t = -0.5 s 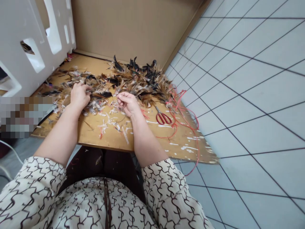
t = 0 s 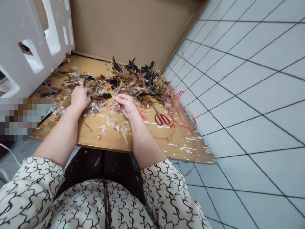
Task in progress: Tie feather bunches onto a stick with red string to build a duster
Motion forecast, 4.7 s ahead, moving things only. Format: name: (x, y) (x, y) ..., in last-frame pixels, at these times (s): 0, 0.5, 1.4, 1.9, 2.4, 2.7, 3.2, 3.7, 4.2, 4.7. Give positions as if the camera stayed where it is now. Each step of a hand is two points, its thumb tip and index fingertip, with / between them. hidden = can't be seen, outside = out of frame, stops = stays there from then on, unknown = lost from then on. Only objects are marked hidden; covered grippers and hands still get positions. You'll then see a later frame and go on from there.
thin brown and white feather bunch: (114, 95) (113, 98) (109, 101) (109, 102) (109, 103) (108, 103) (110, 102) (111, 100) stops
black feather: hidden hidden (106, 106) (108, 108) (107, 110) (107, 111) (110, 100) (110, 99) hidden hidden
left hand: (90, 95)/(91, 95) (91, 88)/(93, 86) (105, 92)/(103, 91) (110, 98)/(107, 97) (111, 103)/(108, 99) (110, 103)/(108, 101) (105, 93)/(102, 93) (110, 99)/(111, 101) (114, 99)/(112, 101) (113, 100)/(111, 102)
right hand: (112, 97)/(116, 100) (110, 99)/(113, 102) (105, 100)/(110, 103) (106, 103)/(111, 105) (105, 105)/(110, 107) (105, 106)/(109, 108) (109, 96)/(114, 101) (109, 93)/(111, 101) (111, 94)/(115, 101) (109, 95)/(111, 101)

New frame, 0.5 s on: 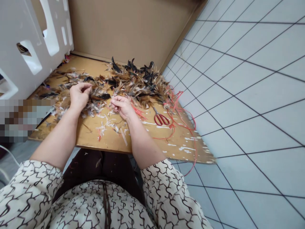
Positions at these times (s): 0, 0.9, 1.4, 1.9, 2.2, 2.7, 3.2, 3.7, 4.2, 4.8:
thin brown and white feather bunch: (112, 99) (108, 102) (108, 103) (107, 104) (107, 104) (109, 103) (110, 101) (112, 99) (110, 99) (116, 97)
black feather: hidden (105, 107) (106, 109) (106, 111) (106, 112) (109, 101) (109, 100) hidden hidden hidden
left hand: (90, 89)/(92, 87) (104, 93)/(102, 92) (109, 99)/(106, 98) (109, 104)/(107, 100) (109, 104)/(107, 102) (104, 94)/(101, 94) (109, 100)/(110, 102) (113, 100)/(111, 102) (112, 101)/(110, 103) (93, 94)/(93, 94)
right hand: (109, 100)/(112, 103) (103, 102)/(108, 104) (104, 104)/(110, 106) (104, 106)/(109, 108) (104, 107)/(108, 109) (108, 97)/(112, 102) (108, 94)/(110, 102) (110, 95)/(114, 102) (108, 96)/(110, 102) (115, 94)/(118, 98)

